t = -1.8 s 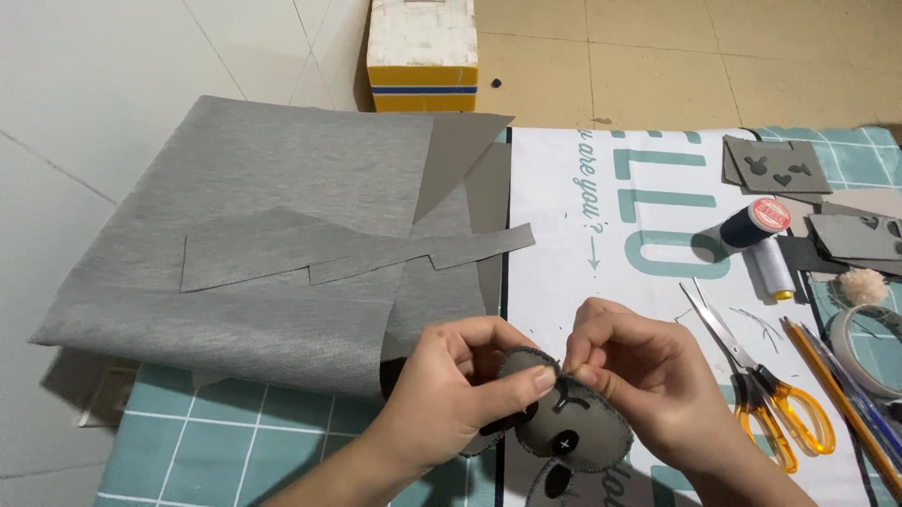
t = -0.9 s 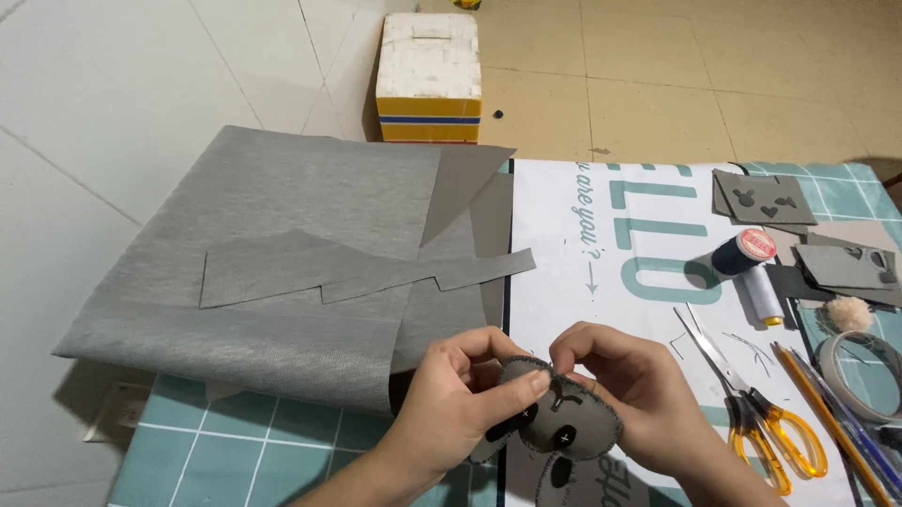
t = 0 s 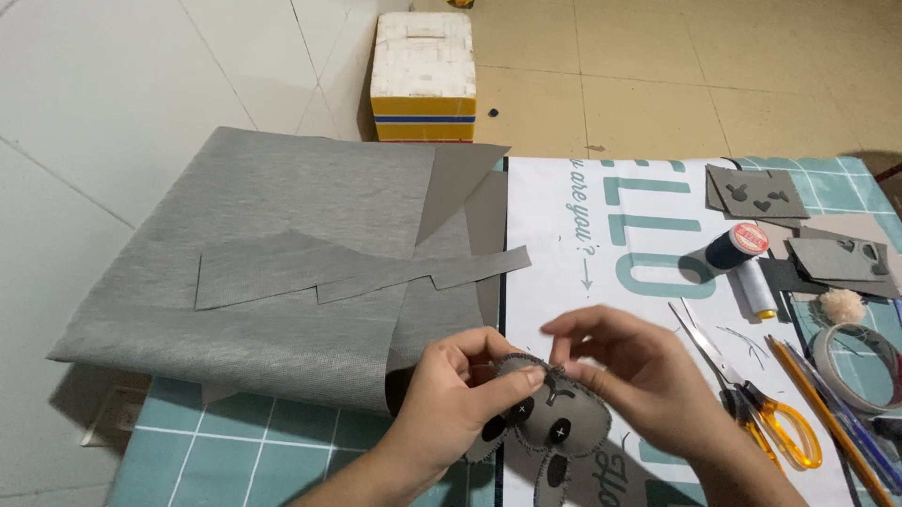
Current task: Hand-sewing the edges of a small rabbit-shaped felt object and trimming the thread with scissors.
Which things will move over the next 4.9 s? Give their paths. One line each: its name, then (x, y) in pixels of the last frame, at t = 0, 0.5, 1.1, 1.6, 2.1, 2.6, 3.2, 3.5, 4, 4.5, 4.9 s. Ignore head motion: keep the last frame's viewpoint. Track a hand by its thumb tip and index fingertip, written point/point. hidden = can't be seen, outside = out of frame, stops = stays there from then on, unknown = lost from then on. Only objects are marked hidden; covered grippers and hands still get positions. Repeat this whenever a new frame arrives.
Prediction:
gray felt rabbit: (550, 411) (553, 419) (555, 429) (554, 418) (573, 460) (580, 505) (579, 506) (575, 500) (560, 402) (566, 356) (560, 365)
sewing needle with dark thread: (557, 372) (563, 372) (556, 398) (583, 356) (607, 319) (628, 302) (697, 292) (709, 289) (717, 266) (626, 374) (589, 410)
left hand: (541, 372)/(525, 375) (554, 385)/(528, 390) (557, 388)/(527, 386) (551, 385)/(546, 376) (578, 422)/(594, 412) (592, 481)/(603, 477) (591, 482)/(602, 475) (587, 476)/(601, 466) (546, 369)/(553, 359) (535, 387)/(545, 371) (535, 404)/(556, 419)
right hand: (562, 367)/(543, 335) (571, 354)/(570, 366) (574, 379)/(571, 398) (572, 369)/(582, 383) (618, 313)/(619, 313) (621, 308)/(630, 309) (680, 282)/(687, 287) (696, 279)/(692, 286) (713, 273)/(712, 241) (654, 370)/(651, 345) (636, 364)/(611, 390)

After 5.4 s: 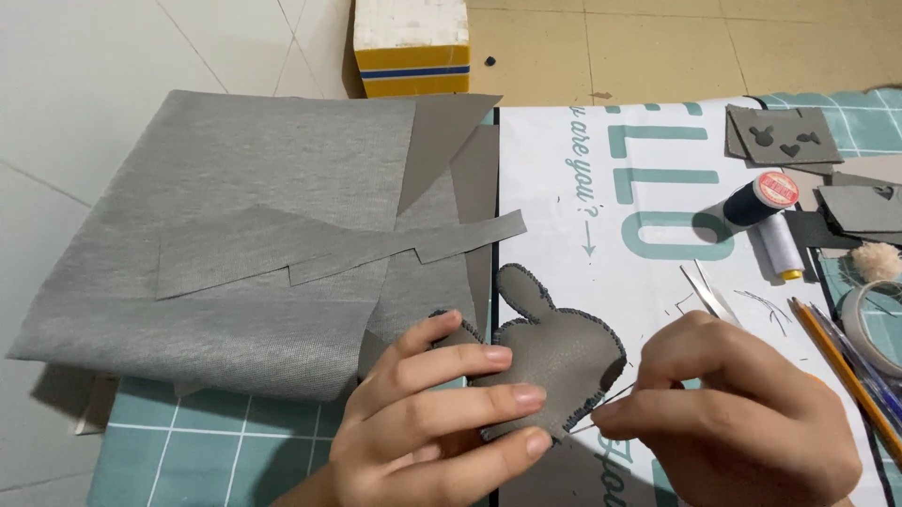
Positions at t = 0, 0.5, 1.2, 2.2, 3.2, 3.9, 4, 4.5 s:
gray felt rabbit: (550, 366) (552, 368) (548, 368) (536, 391) (560, 431) (538, 409) (541, 418) (534, 402)
sewing needle with dark thread: (584, 427) (584, 426) (578, 429) (572, 389) (554, 378) (547, 354) stops
left hand: (518, 434)/(542, 442) (522, 436)/(544, 449) (520, 429)/(545, 446) (549, 385)/(549, 373) (543, 382)/(540, 375) (524, 360)/(529, 344) (530, 364)/(533, 352) (528, 349)/(518, 351)
right hand: (626, 397)/(602, 411) (611, 406)/(600, 411) (601, 405)/(595, 413) (591, 372)/(580, 377) (558, 374)/(564, 387) (556, 355)/(552, 359) (553, 356)/(556, 366) (562, 344)/(545, 327)

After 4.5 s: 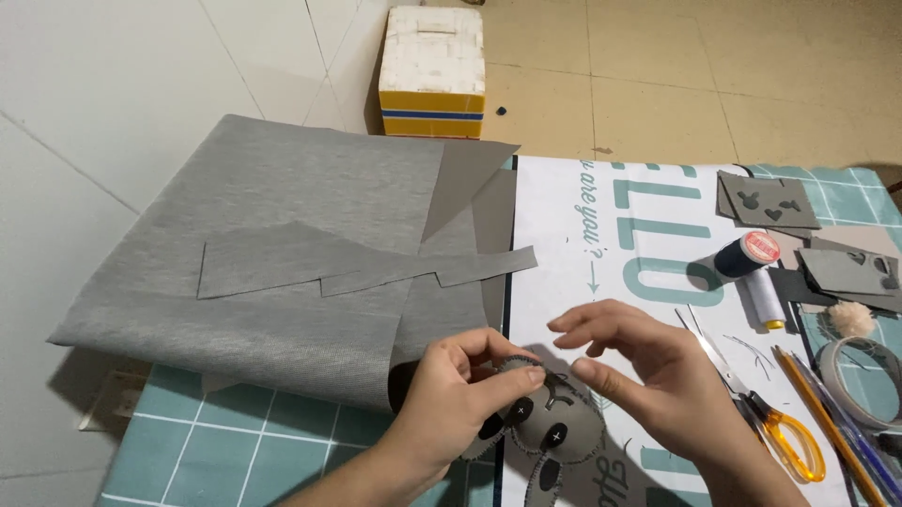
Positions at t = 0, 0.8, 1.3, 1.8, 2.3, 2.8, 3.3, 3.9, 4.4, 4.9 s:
gray felt rabbit: (547, 417) (552, 427) (571, 473) outside outside outside outside outside (577, 449) (563, 382)
sewing needle with dark thread: (557, 377) (553, 379) (642, 308) (656, 300) (693, 306) (688, 312) (698, 312) (712, 306) (673, 290) (578, 348)
left hand: (543, 369)/(534, 370) (555, 382)/(538, 383) (578, 434)/(585, 412) (589, 477)/(601, 480) (590, 482)/(591, 466) (584, 488)/(584, 472) (587, 490)/(573, 467) (589, 487)/(580, 467) (572, 417)/(565, 386) (550, 375)/(544, 344)
right hand: (576, 364)/(560, 349) (564, 367)/(564, 374) (648, 310)/(654, 310) (634, 340)/(659, 309) (680, 305)/(688, 311) (671, 314)/(682, 320) (680, 315)/(691, 316) (700, 302)/(703, 311) (665, 295)/(655, 296) (586, 353)/(588, 372)

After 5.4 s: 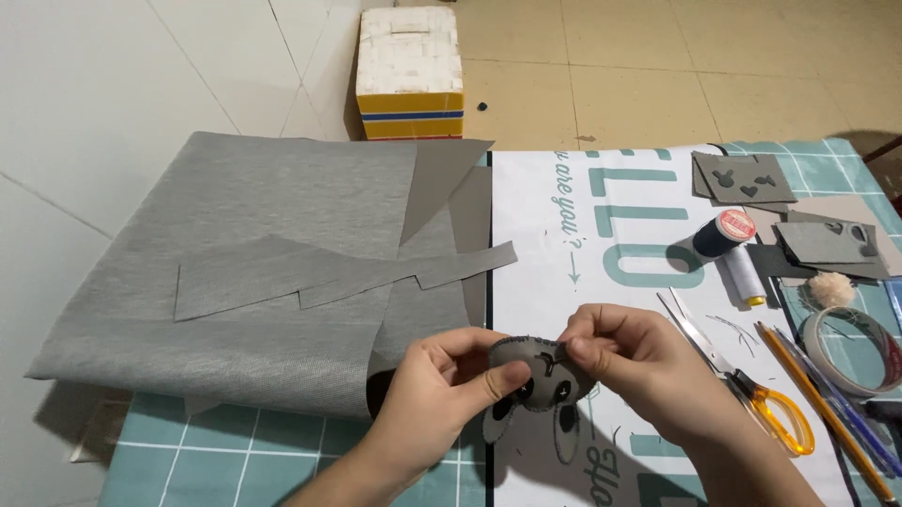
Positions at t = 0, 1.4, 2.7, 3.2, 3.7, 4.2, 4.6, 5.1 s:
sewing needle with dark thread: (562, 344) hidden hidden hidden hidden hidden (618, 268) (693, 278)
left hand: (527, 369)/(528, 355) (537, 388)/(536, 362) (532, 375)/(535, 371) (525, 365)/(525, 367) (528, 363)/(529, 360) (519, 355)/(522, 353) (523, 359)/(525, 347) (543, 386)/(542, 357)
right hand: (569, 341)/(568, 359) (581, 402)/(569, 375) (565, 382)/(575, 385) (560, 363)/(564, 369) (563, 353)/(563, 368) (586, 325)/(556, 321) (618, 291)/(581, 270) (695, 302)/(660, 251)

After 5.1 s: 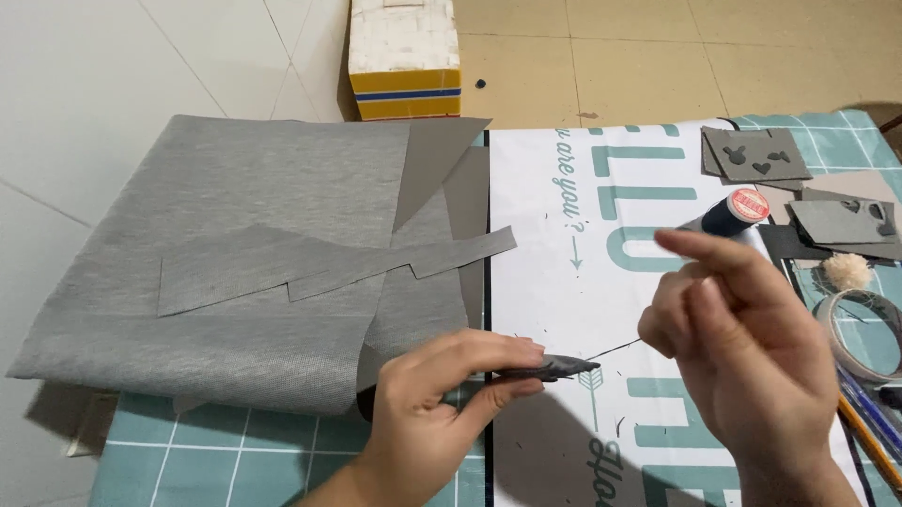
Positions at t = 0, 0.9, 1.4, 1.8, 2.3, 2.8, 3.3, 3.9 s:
gray felt rabbit: (538, 369) (543, 366) (543, 369) (543, 370) (541, 368) (549, 400) (555, 445) (546, 442)
sewing needle with dark thread: (700, 268) (574, 413) (576, 410) (577, 409) (577, 410) (566, 384) (562, 398) (550, 384)
left hand: (537, 386)/(535, 356) (510, 448)/(543, 433) (501, 430)/(541, 426) (509, 431)/(540, 424) (508, 421)/(539, 424) (539, 392)/(540, 370) (539, 400)/(543, 384) (532, 388)/(531, 378)
right hand: (702, 294)/(664, 238) (639, 367)/(598, 397) (641, 359)/(597, 393) (632, 363)/(599, 391) (633, 363)/(598, 391) (599, 351)/(595, 372) (575, 383)/(574, 394) (556, 381)/(558, 391)

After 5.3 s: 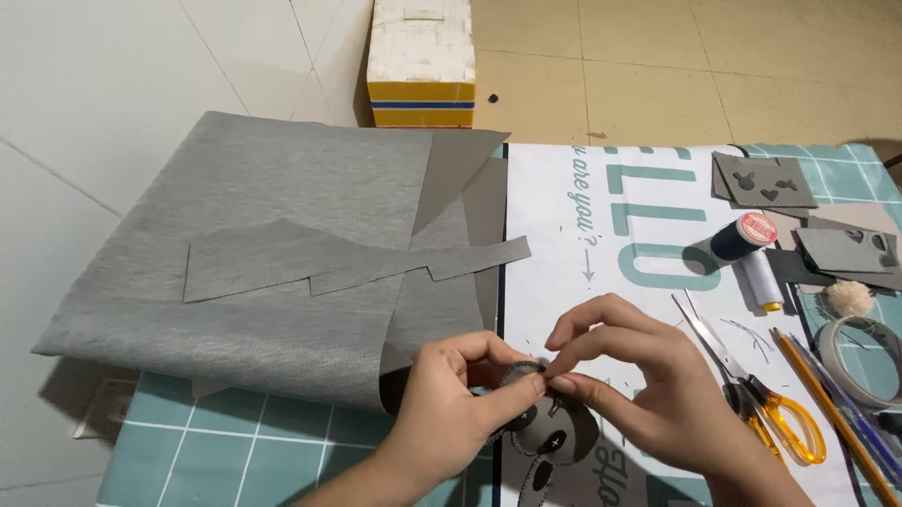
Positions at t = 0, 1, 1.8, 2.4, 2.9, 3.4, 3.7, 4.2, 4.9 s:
gray felt rabbit: (544, 421) (550, 433) (535, 423) (569, 470) (573, 483) (568, 490) (566, 476) (560, 411) (556, 353)
sewing needle with dark thread: (545, 376) (559, 380) (590, 336) (610, 309) (625, 302) (641, 300) (687, 296) (641, 281) (587, 387)
left hand: (545, 378)/(536, 379) (557, 389)/(527, 392) (525, 374)/(518, 375) (572, 429)/(598, 431) (571, 443)/(578, 432) (574, 458)/(575, 446) (572, 446)/(580, 441) (556, 388)/(560, 378) (535, 396)/(542, 388)
right hand: (556, 378)/(554, 381) (575, 368)/(586, 379) (636, 407)/(629, 408) (610, 306)/(611, 308) (611, 313)/(616, 319) (628, 304)/(633, 302) (672, 296)/(679, 301) (646, 312)/(640, 291) (631, 371)/(608, 377)

